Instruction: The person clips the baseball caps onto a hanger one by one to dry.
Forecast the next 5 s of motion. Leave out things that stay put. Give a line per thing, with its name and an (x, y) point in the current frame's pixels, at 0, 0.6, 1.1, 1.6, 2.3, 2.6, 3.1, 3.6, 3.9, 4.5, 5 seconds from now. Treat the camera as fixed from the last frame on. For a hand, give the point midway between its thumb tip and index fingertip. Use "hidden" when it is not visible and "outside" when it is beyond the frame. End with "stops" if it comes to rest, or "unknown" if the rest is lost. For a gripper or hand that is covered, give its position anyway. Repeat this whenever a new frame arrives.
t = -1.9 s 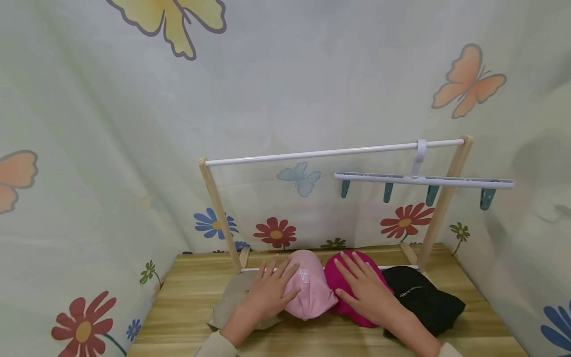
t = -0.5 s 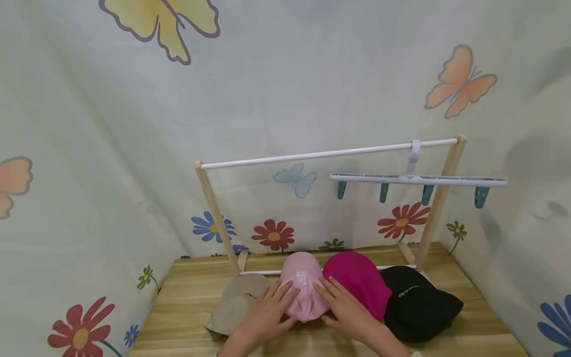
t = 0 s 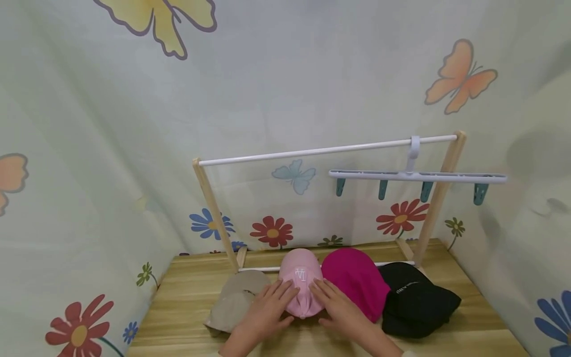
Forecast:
left hand: (301, 299) (301, 299) (299, 297) (298, 296) (299, 295) (297, 295) (297, 290) (296, 288) (297, 286) (297, 284) (302, 284)
right hand: (318, 300) (316, 298) (316, 296) (316, 297) (313, 296) (314, 293) (314, 291) (314, 287) stops

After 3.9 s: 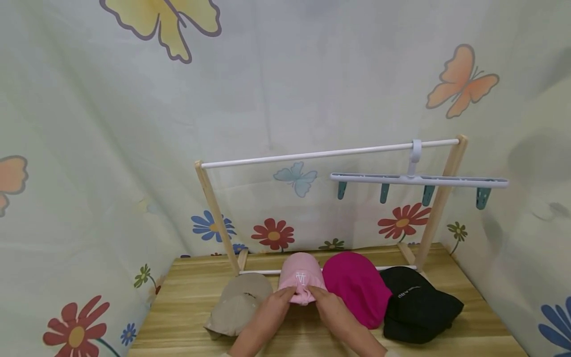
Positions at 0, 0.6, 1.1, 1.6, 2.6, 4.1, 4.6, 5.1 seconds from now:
left hand: (298, 289) (298, 287) (303, 286) (304, 286) (307, 271) (300, 266) stops
right hand: (315, 289) (315, 287) (314, 286) (313, 283) (311, 272) (316, 263) stops

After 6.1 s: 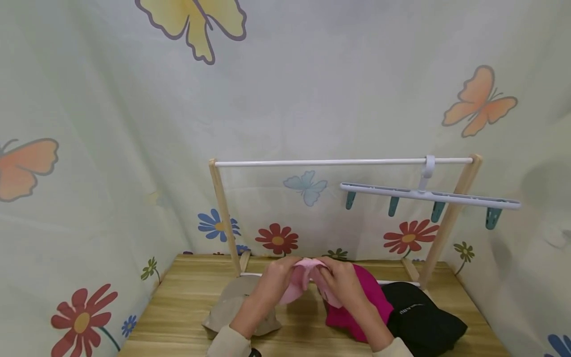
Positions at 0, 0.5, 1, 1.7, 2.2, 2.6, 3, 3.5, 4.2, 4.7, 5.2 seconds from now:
light pink baseball cap: (306, 275) (308, 272) (311, 271) (319, 270) (323, 269) (327, 269) (331, 270) (335, 270) (340, 265) (343, 262) (347, 260)
left hand: (304, 260) (306, 258) (309, 254) (314, 252) (318, 251) (320, 251) (324, 250) (328, 248) (330, 243) (333, 239) (338, 237)
right hand: (320, 262) (322, 259) (325, 258) (330, 256) (335, 254) (339, 254) (343, 254) (348, 253) (353, 247) (356, 244) (360, 241)

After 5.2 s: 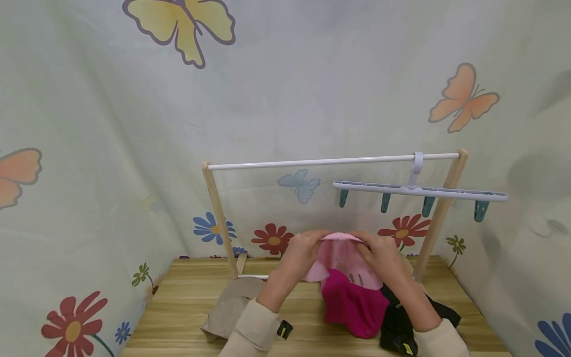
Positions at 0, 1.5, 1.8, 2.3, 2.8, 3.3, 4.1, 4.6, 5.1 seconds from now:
light pink baseball cap: (341, 257) (348, 259) (351, 260) (356, 260) (360, 260) (365, 259) (371, 258) (377, 259) (381, 258)
left hand: (331, 234) (340, 236) (343, 237) (346, 237) (350, 236) (355, 234) (360, 233) (365, 235) (371, 232)
right hand: (354, 238) (358, 241) (360, 240) (365, 239) (370, 239) (375, 237) (382, 236) (388, 236) (392, 235)

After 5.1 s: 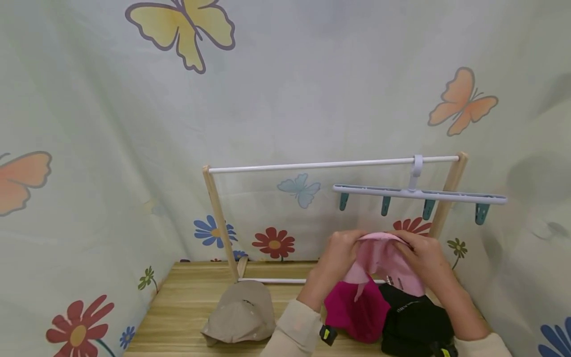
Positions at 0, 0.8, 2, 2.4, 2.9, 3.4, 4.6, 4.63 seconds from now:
light pink baseball cap: (381, 261) (389, 261) (392, 259) (391, 259) (390, 259) stops
left hand: (371, 235) (378, 236) (382, 234) (380, 233) (384, 230) (375, 220) (382, 203) (383, 203)

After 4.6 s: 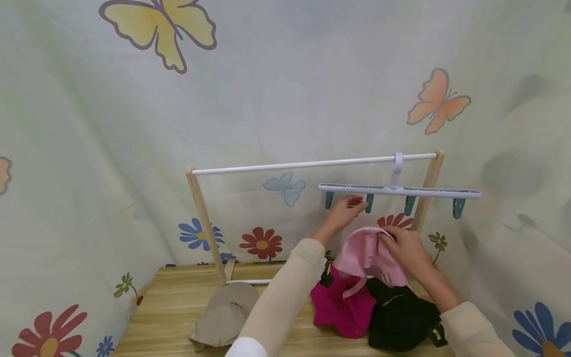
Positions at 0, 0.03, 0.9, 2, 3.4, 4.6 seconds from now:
light pink baseball cap: (370, 256) (370, 256) (370, 252) (372, 251) (373, 244) (372, 244)
right hand: (381, 230) (381, 230) (380, 228) (385, 226) (387, 219) (385, 219)

